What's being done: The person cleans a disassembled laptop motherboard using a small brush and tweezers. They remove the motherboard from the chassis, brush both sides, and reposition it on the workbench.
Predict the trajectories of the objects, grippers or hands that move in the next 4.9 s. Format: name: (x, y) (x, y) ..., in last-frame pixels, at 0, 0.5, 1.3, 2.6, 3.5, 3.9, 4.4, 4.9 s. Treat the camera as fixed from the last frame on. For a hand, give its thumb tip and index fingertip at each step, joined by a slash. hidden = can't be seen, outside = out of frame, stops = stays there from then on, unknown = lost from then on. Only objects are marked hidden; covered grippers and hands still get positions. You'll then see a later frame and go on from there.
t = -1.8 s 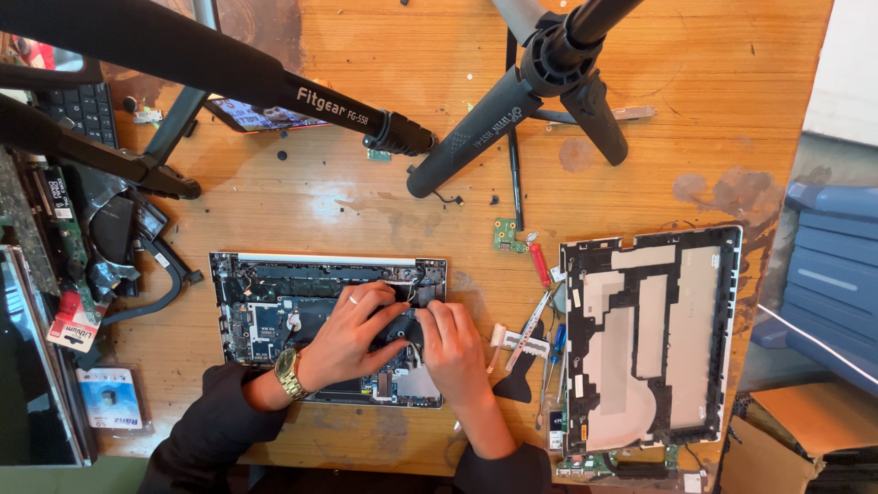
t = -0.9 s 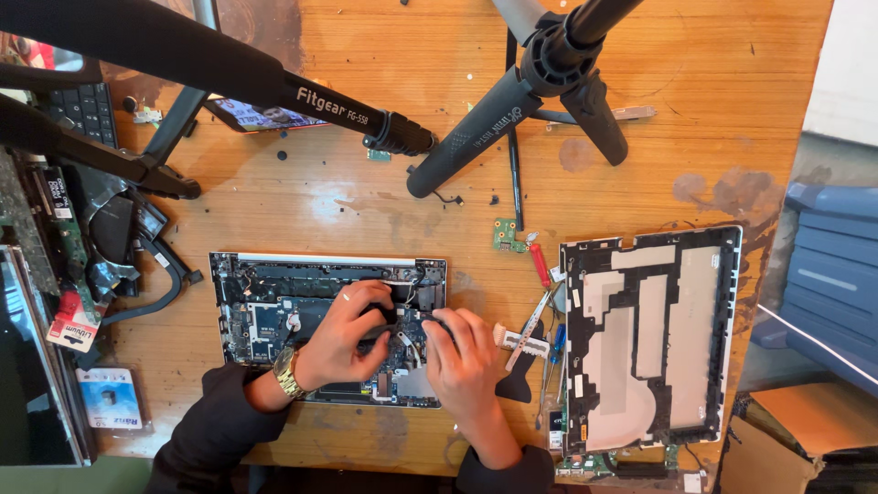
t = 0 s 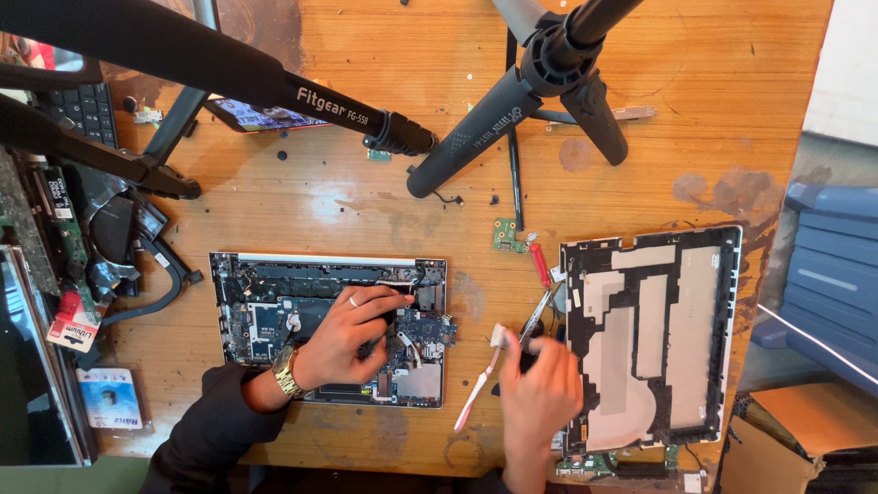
metal tweezers: (534, 321) (522, 384) (535, 419) (431, 374) (428, 372) (433, 373) stops
right hand: (512, 333)/(537, 348) (514, 386)/(532, 383) (523, 402)/(552, 422) (417, 352)/(432, 362) (417, 344)/(430, 359) (420, 345)/(427, 355) (422, 346)/(429, 354) (428, 345)/(430, 356)

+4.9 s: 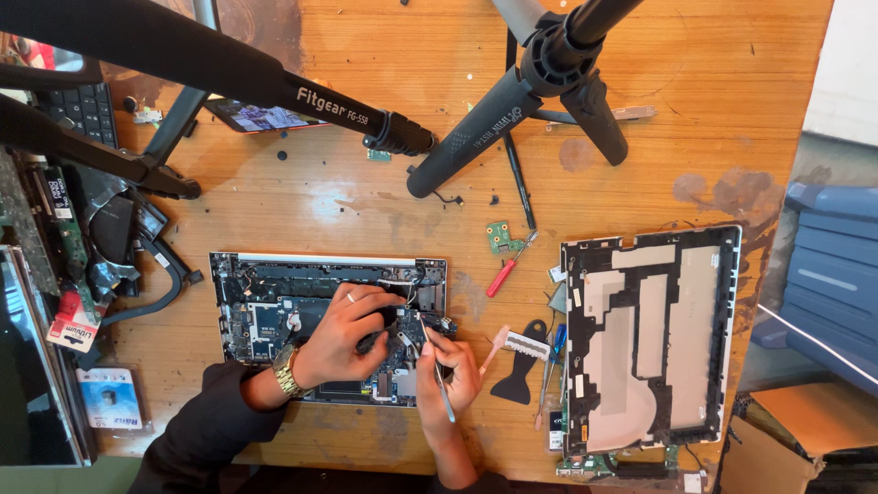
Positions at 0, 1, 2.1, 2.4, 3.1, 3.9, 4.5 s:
metal tweezers: (438, 372) (410, 373) (427, 377) stops
right hand: (427, 345)/(430, 356) (410, 343)/(416, 353) (418, 350)/(429, 362) (417, 350)/(429, 362) (418, 351)/(430, 365) (412, 344)/(422, 355) (417, 350)/(427, 362)

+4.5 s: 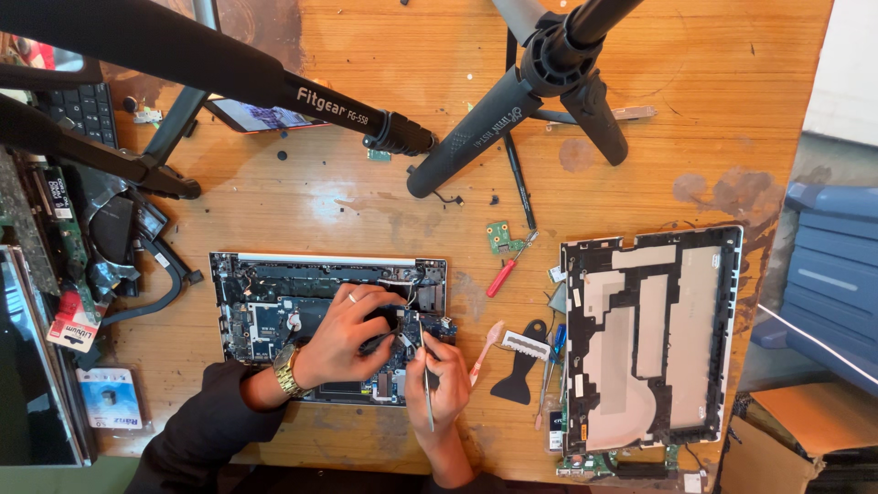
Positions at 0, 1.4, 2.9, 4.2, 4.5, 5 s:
blue laptop motherboard: (313, 324) (313, 324) (329, 329) (272, 330) (284, 319) (283, 320)
pink and white toothbrush: (475, 375) (475, 375) (460, 348) (471, 356) (462, 360) (382, 372)
metal tweezers: (427, 377) (418, 373) (509, 338) stops
left hand: (389, 340)/(378, 337) (388, 340)/(378, 337) (358, 383)/(384, 321) (207, 313)/(318, 304) (224, 299)/(332, 287) (227, 300)/(334, 292)
right hand: (418, 350)/(428, 363) (411, 344)/(420, 354) (445, 374)/(458, 352) (468, 358)/(477, 359) (462, 365)/(467, 358) (339, 387)/(373, 373)

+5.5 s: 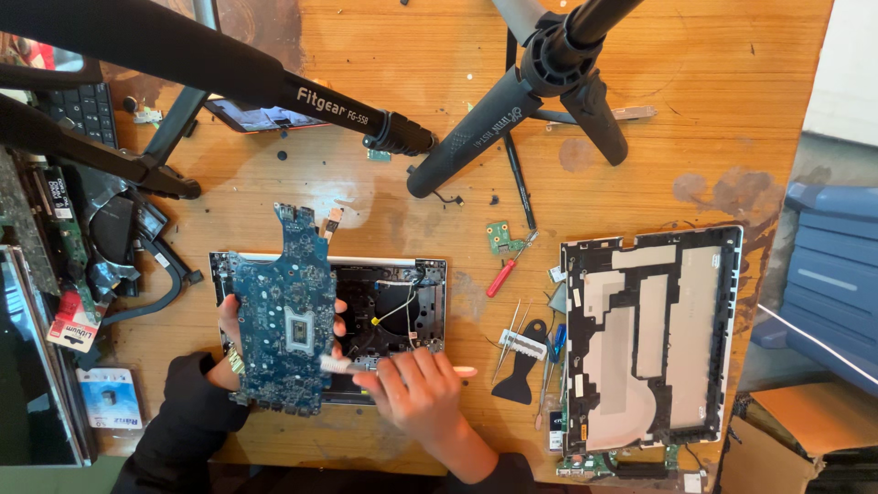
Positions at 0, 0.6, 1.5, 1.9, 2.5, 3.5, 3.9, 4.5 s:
blue laptop motherboard: (283, 318) (282, 322) (306, 367) (312, 374) (312, 375) (315, 352) (300, 331) (298, 324)
pink and white toothbrush: (390, 369) (384, 383) (400, 355) (427, 360) (411, 380) (329, 385) (304, 399) (292, 410)
left hand: (224, 294)/(329, 288) (224, 299)/(334, 304) (246, 367)/(333, 370) (252, 376)/(334, 367) (263, 374)/(333, 351) (250, 354)/(335, 342) (244, 322)/(340, 303) (238, 304)/(345, 296)
right hand: (348, 383)/(383, 372) (349, 390)/(380, 384) (394, 353)/(403, 338) (402, 363)/(415, 348) (408, 372)/(416, 357) (309, 391)/(324, 370) (285, 404)/(294, 387) (280, 415)/(282, 401)

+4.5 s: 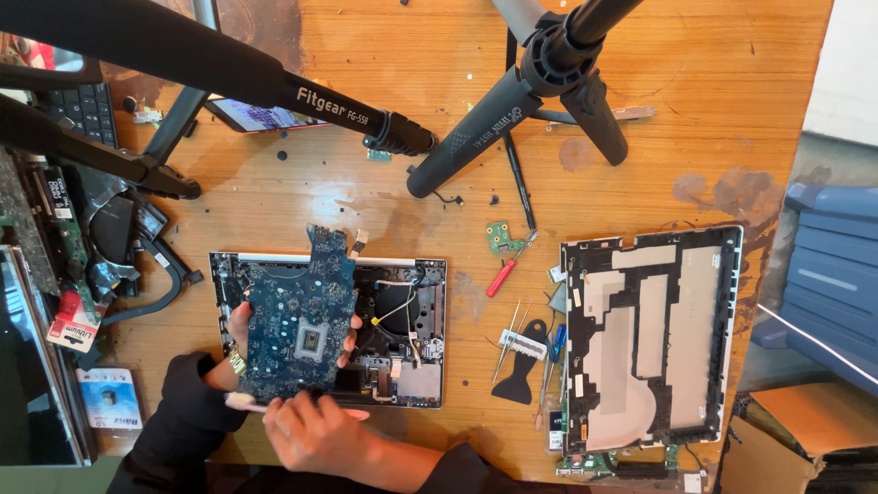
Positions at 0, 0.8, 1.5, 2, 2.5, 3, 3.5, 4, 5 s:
blue laptop motherboard: (299, 322) (319, 327) (298, 314) (284, 301) (281, 298) (286, 337) (274, 348) (257, 404) (274, 424)
pink and white toothbrush: (292, 409) (285, 386) (279, 441) (302, 435) (316, 439) (395, 465) (415, 457) (419, 420) (361, 447)
left hand: (239, 303)/(346, 295) (275, 306)/(363, 306) (246, 276)/(342, 267) (224, 275)/(322, 252) (220, 273)/(316, 245) (234, 292)/(324, 265) (178, 347)/(288, 290) (192, 435)/(236, 379) (234, 442)/(238, 417)
right hand: (281, 414)/(282, 399) (267, 407)/(267, 393) (266, 449)/(269, 437) (289, 450)/(293, 432) (300, 445)/(310, 431) (320, 477)/(315, 465) (344, 484)/(332, 466) (367, 471)/(359, 470) (332, 424)/(348, 400)

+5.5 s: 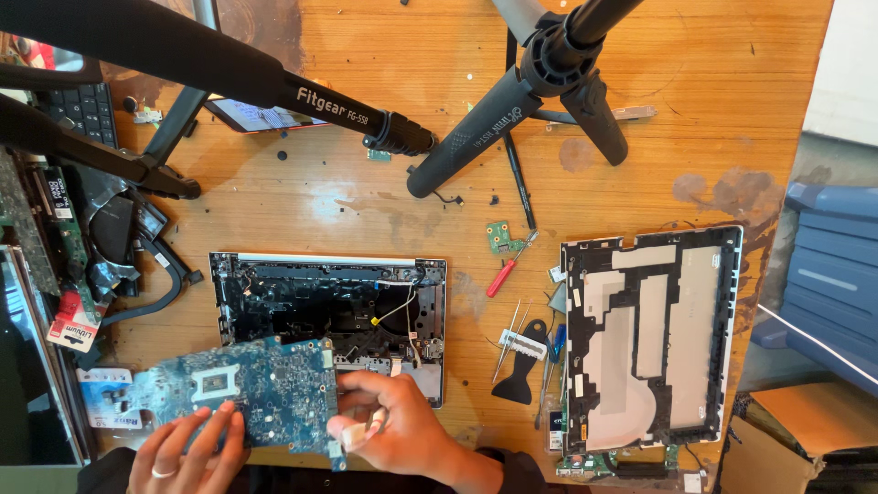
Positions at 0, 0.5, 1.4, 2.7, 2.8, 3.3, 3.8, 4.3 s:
blue laptop motherboard: (240, 394) (259, 408) (266, 359) (164, 442) (146, 428) (214, 432) (297, 401) (292, 376)
pink and white toothbrush: (365, 428) (324, 407) (553, 370) (557, 345) stops
metal tweezers: (508, 340) (508, 340) (508, 340) (486, 331) (489, 321) stops
white ribbed strip: (523, 344) (523, 344) (523, 344) (509, 335) (508, 334) hidden hidden hidden
left hand: (236, 433)/(238, 419) (252, 418)/(254, 337) (259, 322)/(263, 310) (155, 453)/(164, 435) (142, 452)/(150, 437) (40, 491)/(60, 490) (297, 382)/(289, 380) (299, 344)/(305, 322)
right hand: (325, 429)/(327, 398) (306, 409)/(295, 377) (544, 384)/(558, 359) (506, 351)/(494, 324) (513, 348)/(515, 327) (514, 391)/(525, 385) (381, 354)/(397, 340) (376, 322)/(379, 324)

